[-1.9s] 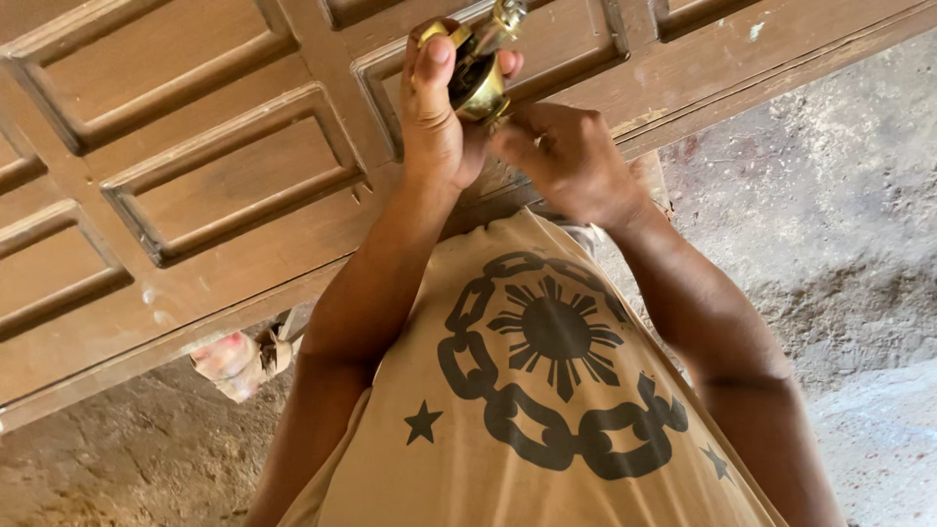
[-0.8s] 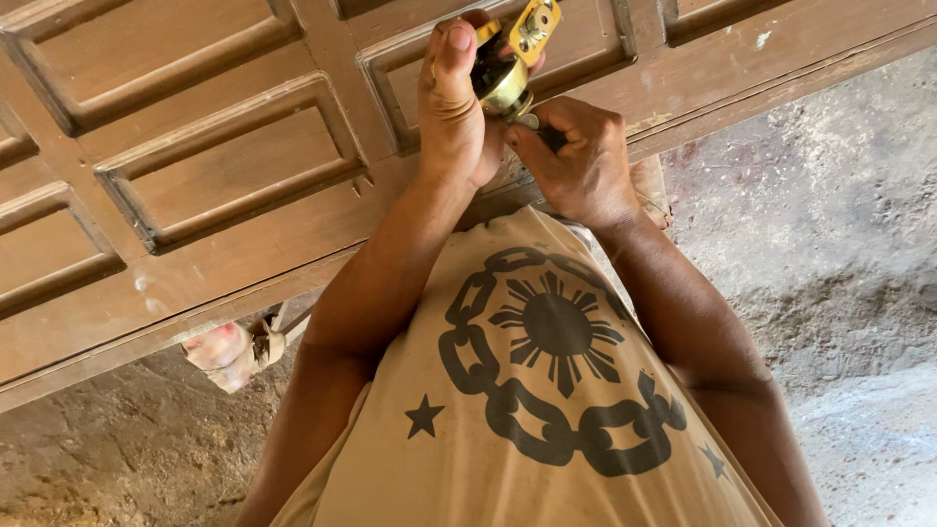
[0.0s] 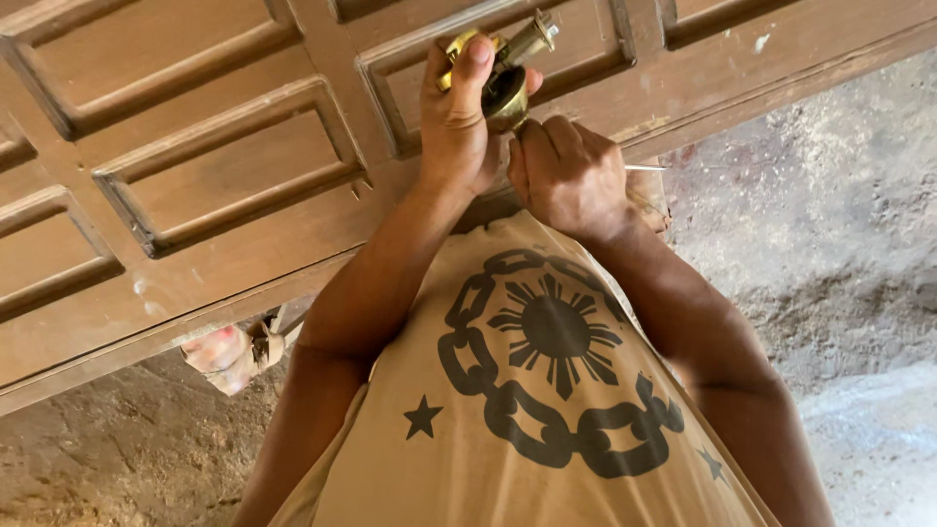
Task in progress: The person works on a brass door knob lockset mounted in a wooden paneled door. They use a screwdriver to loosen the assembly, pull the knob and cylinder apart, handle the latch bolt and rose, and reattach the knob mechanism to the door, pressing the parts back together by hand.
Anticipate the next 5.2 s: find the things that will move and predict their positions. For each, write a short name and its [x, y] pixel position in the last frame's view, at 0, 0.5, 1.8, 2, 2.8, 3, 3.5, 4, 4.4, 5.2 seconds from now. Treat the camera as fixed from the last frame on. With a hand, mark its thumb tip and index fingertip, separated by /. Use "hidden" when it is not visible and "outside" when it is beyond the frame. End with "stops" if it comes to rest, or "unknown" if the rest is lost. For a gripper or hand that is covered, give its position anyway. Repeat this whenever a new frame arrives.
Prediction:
brass lockset with latch bolt and key: [495, 79] [488, 87] [521, 203] [517, 194] [513, 174] [512, 156] [523, 106] [530, 104] [516, 159] [506, 222]
red-handled screwdriver: [638, 167] hidden hidden hidden hidden hidden [657, 203] hidden hidden hidden
left hand: [476, 41]/[485, 38] [450, 48]/[483, 54] [502, 200]/[530, 177] [531, 256]/[507, 124] [517, 175]/[525, 150] [515, 151]/[525, 123] [528, 96]/[526, 74] [534, 110]/[527, 63] [532, 182]/[542, 127] [503, 186]/[538, 222]
right hand: [515, 137]/[533, 148] [510, 166]/[526, 145] [564, 232]/[541, 188] [552, 213]/[553, 210] [556, 172]/[552, 154] [569, 161]/[592, 103] [526, 178]/[548, 179] [542, 169]/[552, 185] [625, 163]/[623, 163] [540, 200]/[522, 165]

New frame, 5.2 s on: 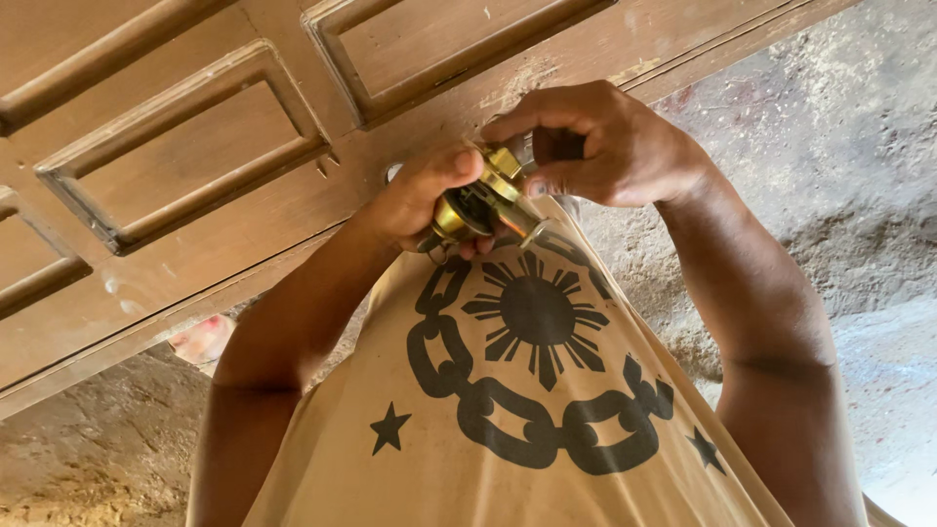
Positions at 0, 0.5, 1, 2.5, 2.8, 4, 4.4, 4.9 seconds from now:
brass lockset with latch bolt and key: [480, 198] [482, 210] [497, 231] [509, 235] [510, 237] [513, 243] [508, 240] [505, 230]
red-handled screwdriver: hidden hidden hidden [695, 163] [691, 162] [677, 158] [675, 150] [676, 139]
left hand: [471, 159]/[517, 193] [474, 171]/[511, 202] [497, 205]/[510, 203] [525, 268]/[511, 227] [526, 271]/[516, 228] [529, 272]/[523, 235] [523, 269]/[518, 231] [520, 258]/[516, 223]
right hand: [515, 170]/[492, 133] [505, 173]/[493, 149] [521, 208]/[513, 186] [743, 138]/[759, 119] [742, 143]/[763, 125] [742, 127]/[734, 62] [716, 121]/[700, 75] [714, 117]/[694, 74]

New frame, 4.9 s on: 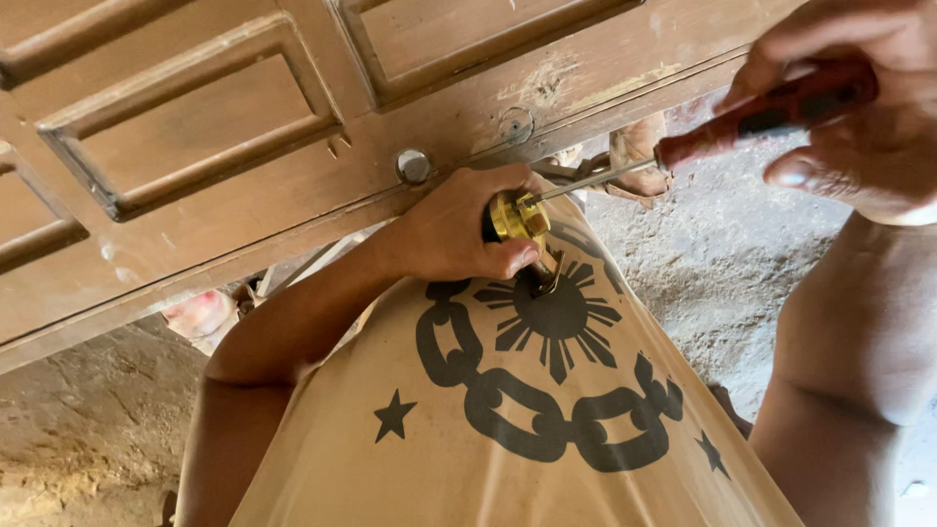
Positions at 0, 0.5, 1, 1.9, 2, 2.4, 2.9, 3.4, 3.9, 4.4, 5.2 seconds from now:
red-handled screwdriver: [700, 143] [692, 127] [699, 121] [685, 124] [683, 126] [683, 111] [685, 116] [670, 129] [681, 104] [679, 119] hidden
left hand: [530, 253]/[528, 218] [532, 256]/[533, 215] [537, 248]/[539, 210] [540, 246]/[542, 206] [540, 246]/[539, 215] [539, 238]/[540, 210] [539, 244]/[537, 218] [537, 245]/[535, 213] [533, 200]/[539, 209] [541, 188]/[533, 213] [542, 234]/[559, 162]
right hand: [741, 125]/[724, 79] [758, 107]/[738, 62] [768, 95]/[752, 51] [784, 58]/[766, 8] [770, 75]/[752, 11] [769, 92]/[749, 12] [755, 105]/[741, 36] [755, 106]/[736, 32] [751, 74]/[754, 33] [734, 59]/[714, 40] [549, 170]/[539, 143]

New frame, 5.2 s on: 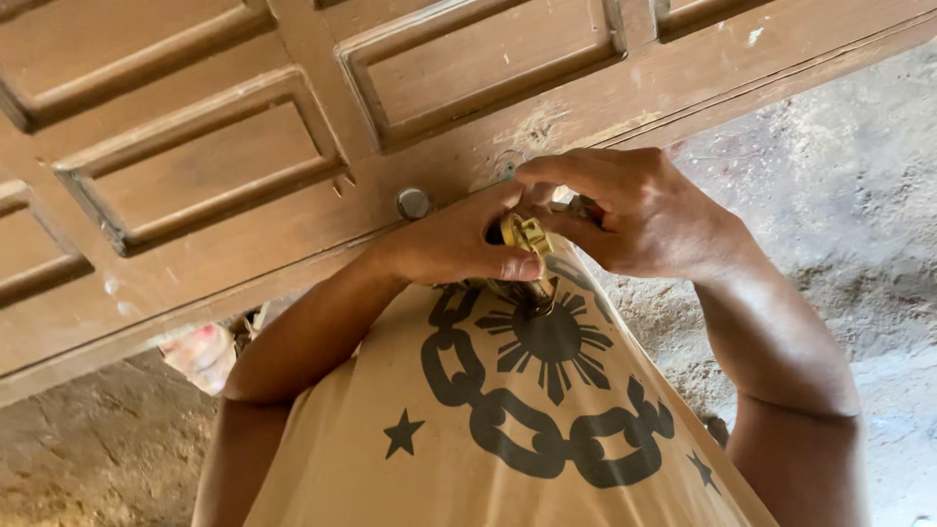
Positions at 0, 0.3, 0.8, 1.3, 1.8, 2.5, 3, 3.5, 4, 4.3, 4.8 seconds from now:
brass lockset with latch bolt and key: [523, 249] [518, 265] [518, 260] [517, 255] [500, 238] [444, 114] [456, 91] [473, 103] [521, 142] [520, 164] [514, 185]
red-handled screwdriver: hidden hidden hidden hidden hidden hidden hidden hidden [581, 233] [605, 228] [623, 239]
left hand: [539, 267]/[553, 200] [540, 246]/[572, 204] [543, 215]/[562, 219] [532, 219]/[547, 219] [511, 213]/[517, 220] [398, 89]/[435, 76] [399, 69]/[458, 39] [437, 108]/[447, 72] [502, 162]/[511, 103] [543, 208]/[521, 123] [541, 225]/[511, 156]
right hand: [544, 208]/[535, 184] [534, 221]/[517, 197] [529, 212]/[522, 194] [545, 203]/[540, 196] [555, 141]/[546, 139] [461, 188]/[481, 170] [483, 151]/[503, 166] [517, 140]/[528, 132] [549, 164]/[546, 117] [569, 168]/[558, 135] [569, 181]/[560, 148]

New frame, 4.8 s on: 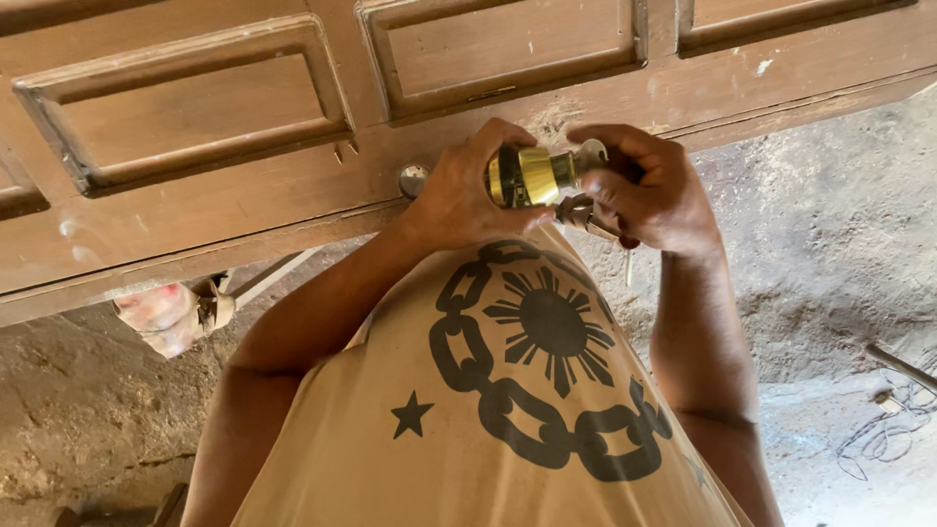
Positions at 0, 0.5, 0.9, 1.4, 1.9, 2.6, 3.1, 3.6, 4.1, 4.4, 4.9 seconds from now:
brass lockset with latch bolt and key: [527, 176] [515, 181] [513, 191] [510, 195] [510, 179] [516, 182] [512, 180] [502, 180] stops
red-handled screwdriver: [628, 243] [659, 248] hidden hidden hidden [647, 274] [634, 263] [641, 268] [649, 273] [642, 255] [637, 270]
left hand: [548, 220]/[528, 145] [529, 220]/[524, 161] [518, 196]/[531, 173] [517, 189]/[526, 182] [510, 177]/[528, 167] [526, 212]/[530, 173] [524, 213]/[529, 167] [510, 177]/[523, 173] [508, 176]/[518, 168] [516, 183]/[523, 170] [515, 174]/[522, 171]
right hand: [584, 179]/[578, 145] [585, 187]/[596, 198] [579, 186]/[588, 192] [569, 196]/[580, 207] [569, 190]/[578, 165] [580, 182]/[590, 206] [577, 182]/[578, 205] [571, 179]/[567, 192] [560, 205]/[560, 176] [558, 191]/[568, 200] [550, 192]/[572, 186]

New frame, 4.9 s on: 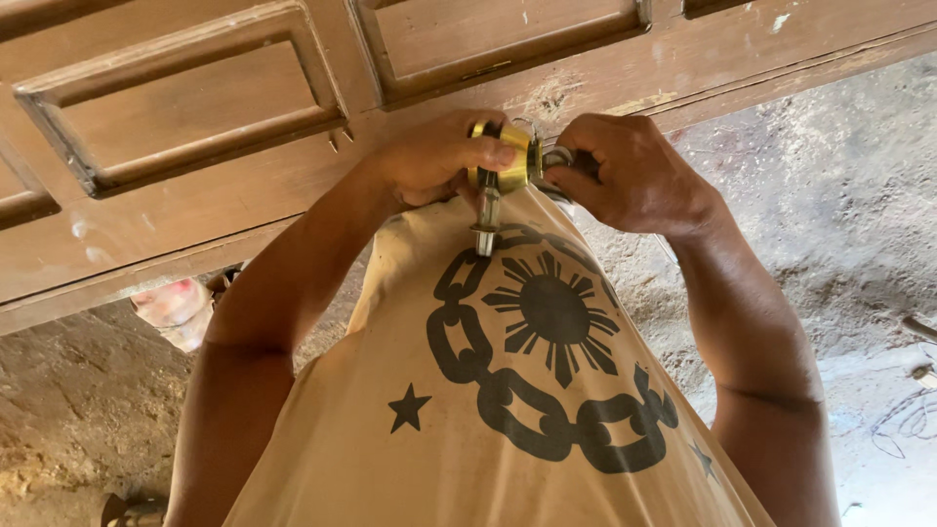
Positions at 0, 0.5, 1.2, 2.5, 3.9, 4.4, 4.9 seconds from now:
brass lockset with latch bolt and key: [501, 161] [484, 186] [482, 191] [470, 190] [475, 154] [479, 159] [480, 176]
left hand: [511, 153]/[520, 150] [513, 185]/[517, 174] [498, 191]/[517, 172] [505, 221]/[518, 183] [515, 130]/[522, 116] [518, 142]/[522, 138] [518, 172]/[522, 158]
right hand: [548, 170]/[571, 163] [530, 184]/[544, 187] [535, 232]/[536, 191] [513, 203]/[533, 216] [523, 152]/[538, 129] [520, 157]/[551, 163] [527, 170]/[555, 176]

